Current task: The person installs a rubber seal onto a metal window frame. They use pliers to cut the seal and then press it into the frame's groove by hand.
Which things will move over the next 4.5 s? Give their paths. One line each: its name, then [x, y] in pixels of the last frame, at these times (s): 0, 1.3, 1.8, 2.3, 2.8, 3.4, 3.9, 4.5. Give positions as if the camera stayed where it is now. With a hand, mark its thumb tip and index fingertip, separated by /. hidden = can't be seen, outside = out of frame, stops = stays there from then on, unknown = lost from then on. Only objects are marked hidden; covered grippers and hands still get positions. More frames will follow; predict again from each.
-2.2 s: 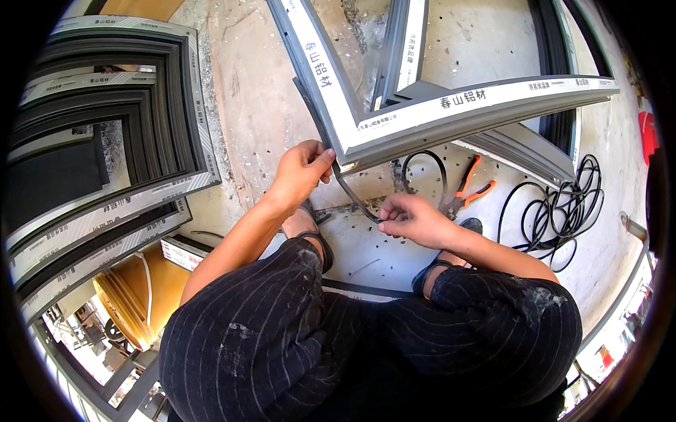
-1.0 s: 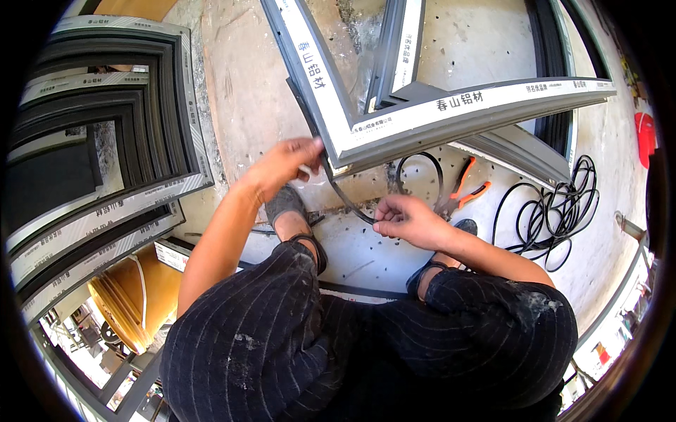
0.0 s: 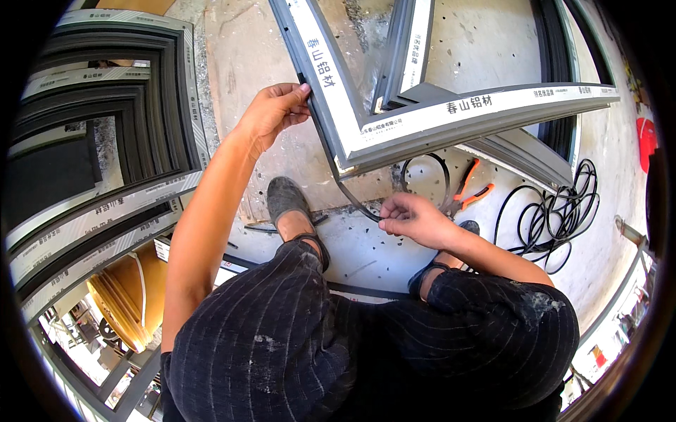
long black rubber seal strip: [364, 211] [372, 198] [377, 168] stops
left hand: [309, 85]/[314, 96] [334, 163]/[343, 175] [345, 176]/[349, 176] [349, 180]/[351, 182] [351, 173]/[351, 186] [361, 169]/[360, 177] [330, 170]/[341, 177] [296, 227]/[295, 234]
right hand: [381, 225]/[384, 218] [392, 210]/[398, 201] [402, 175]/[403, 165] stops

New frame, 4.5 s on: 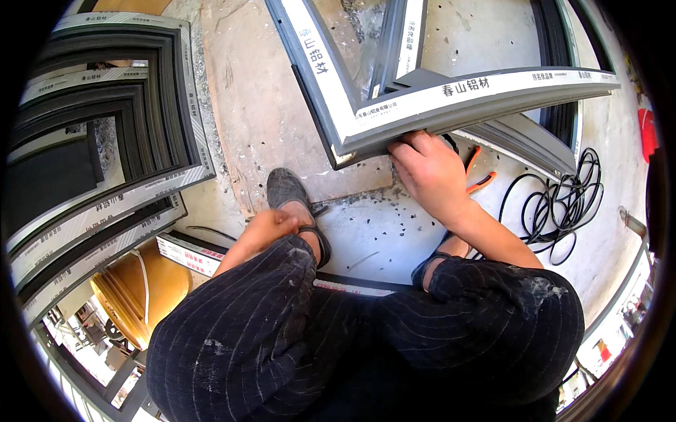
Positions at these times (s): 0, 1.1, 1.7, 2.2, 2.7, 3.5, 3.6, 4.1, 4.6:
left hand: [297, 218]/[296, 226] [288, 251]/[293, 237] [282, 245]/[290, 238] [283, 245]/[287, 239] [278, 236]/[276, 250] [281, 243]/[275, 242] [281, 244]/[276, 242] [278, 246]/[294, 237] [278, 238]/[282, 239]

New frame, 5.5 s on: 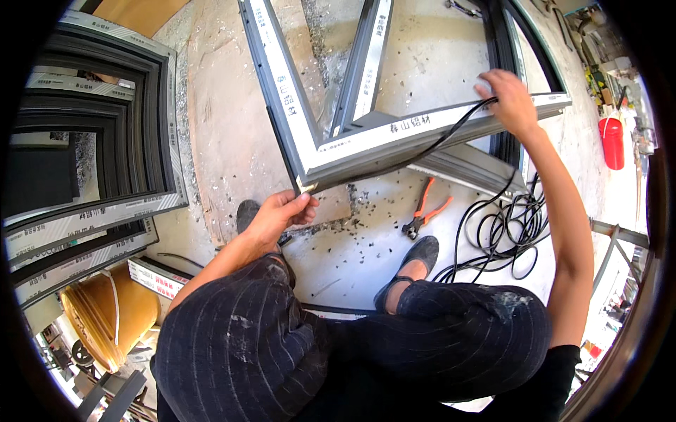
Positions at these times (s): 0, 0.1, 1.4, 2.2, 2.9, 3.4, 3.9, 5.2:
grey metal window frame with white tape: [410, 134] [411, 133] [312, 103] [334, 106] [333, 109] [341, 110] [356, 106] [364, 96]
long black rubber seal strip: [423, 155] [429, 148] [319, 121] [427, 136] [438, 139] [452, 138] [430, 150] [427, 166]
left hand: [306, 194]/[314, 205] [305, 194]/[313, 206] [188, 120]/[199, 123] [229, 118]/[239, 127] [286, 127]/[291, 132] [209, 119]/[223, 123] [233, 72]/[244, 79] [327, 101]/[325, 110]
right hand: [482, 86]/[488, 84] [474, 88]/[483, 96] [392, 138]/[377, 119] [522, 154]/[525, 143] [515, 148]/[516, 136] [510, 145]/[512, 147] [478, 177]/[482, 176] [483, 208]/[486, 196]

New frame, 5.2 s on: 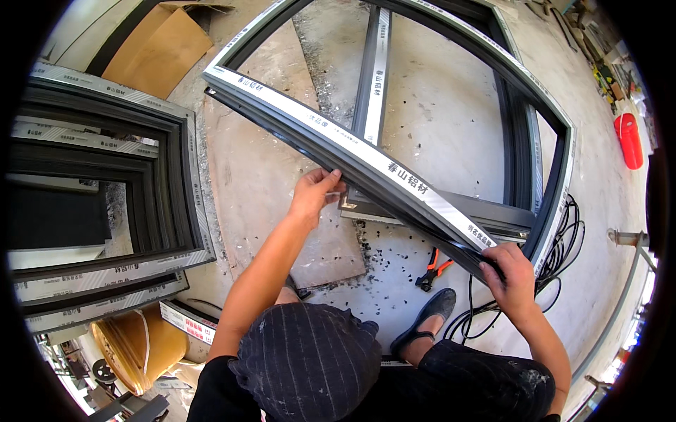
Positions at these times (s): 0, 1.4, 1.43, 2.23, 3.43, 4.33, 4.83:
grey metal window frame with white tape: [368, 164] [406, 194] [407, 195] [405, 194] [409, 200] stops
long black rubber seal strip: [431, 230] [484, 284] [484, 285] [491, 286] [495, 292] stops
left hand: [335, 168]/[335, 177] [377, 194]/[381, 213] [377, 194]/[381, 213] [382, 203]/[384, 220] [409, 222]/[409, 240] [374, 200]/[373, 209] [373, 195]/[372, 206]
right hand: [487, 267]/[490, 256] [517, 322]/[522, 317] [518, 321]/[523, 316] [517, 315]/[521, 311] [508, 311]/[511, 308] [511, 301]/[513, 300] [511, 300]/[513, 298]

